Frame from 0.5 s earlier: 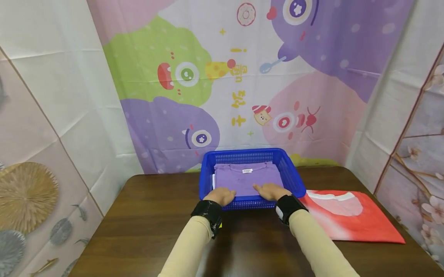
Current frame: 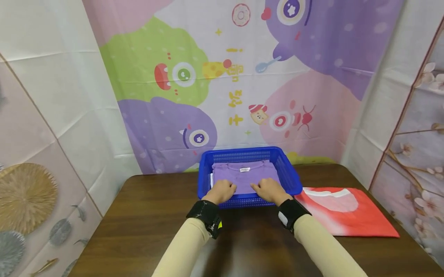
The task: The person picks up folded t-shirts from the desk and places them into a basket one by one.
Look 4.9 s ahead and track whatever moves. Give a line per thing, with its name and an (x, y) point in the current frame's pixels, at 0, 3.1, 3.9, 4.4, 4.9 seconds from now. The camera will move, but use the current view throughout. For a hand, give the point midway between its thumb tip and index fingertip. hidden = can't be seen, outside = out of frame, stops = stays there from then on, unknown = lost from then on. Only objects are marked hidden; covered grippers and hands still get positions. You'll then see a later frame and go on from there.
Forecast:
red and white folded t-shirt: (343, 212) (343, 212) (341, 234) (341, 242) (329, 247)
left hand: (232, 186) (306, 224) (304, 251) (298, 243) (285, 246)
right hand: (252, 186) (373, 223) unknown

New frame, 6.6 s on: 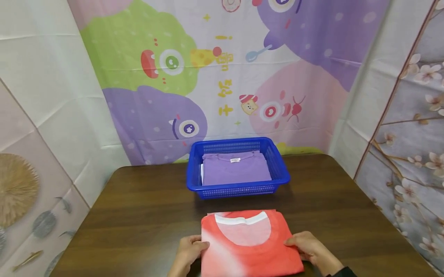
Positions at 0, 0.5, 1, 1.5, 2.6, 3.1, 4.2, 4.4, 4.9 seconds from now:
red and white folded t-shirt: (250, 244) (244, 245) (243, 245) (243, 245) (244, 242) (242, 237) (241, 216) (241, 212) (241, 197)
left hand: (206, 235) (205, 231) (208, 223) (207, 224) (205, 221) (205, 216) (203, 204) (201, 201) (201, 188)
right hand: (279, 239) (271, 222) (262, 218) (263, 218) (267, 213) (268, 210) (271, 197) (271, 193) (273, 180)

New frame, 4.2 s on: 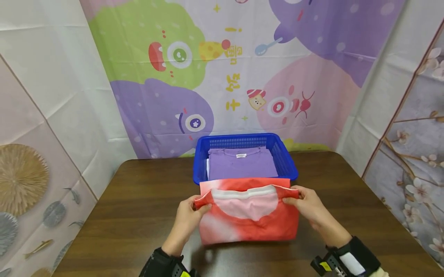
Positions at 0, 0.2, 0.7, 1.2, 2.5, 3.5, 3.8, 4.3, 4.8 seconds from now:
red and white folded t-shirt: (248, 212) (247, 208) (248, 193) (250, 180) (249, 151) (248, 159) (248, 160) (247, 161) (244, 163)
left hand: (209, 200) (208, 196) (208, 183) (209, 171) (210, 142) (213, 153) (214, 157) (214, 160) (214, 165)
right hand: (278, 193) (278, 190) (281, 177) (283, 164) (282, 136) (278, 147) (278, 150) (275, 155) (270, 161)

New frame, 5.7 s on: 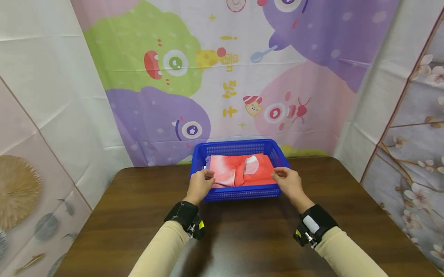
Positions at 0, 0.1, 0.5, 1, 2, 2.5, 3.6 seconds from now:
left hand: (213, 175) (215, 175) (225, 178) (227, 174) (212, 167) (220, 175) (224, 181)
right hand: (269, 171) (268, 173) (275, 187) (284, 214) (289, 235) (271, 193) (253, 180)

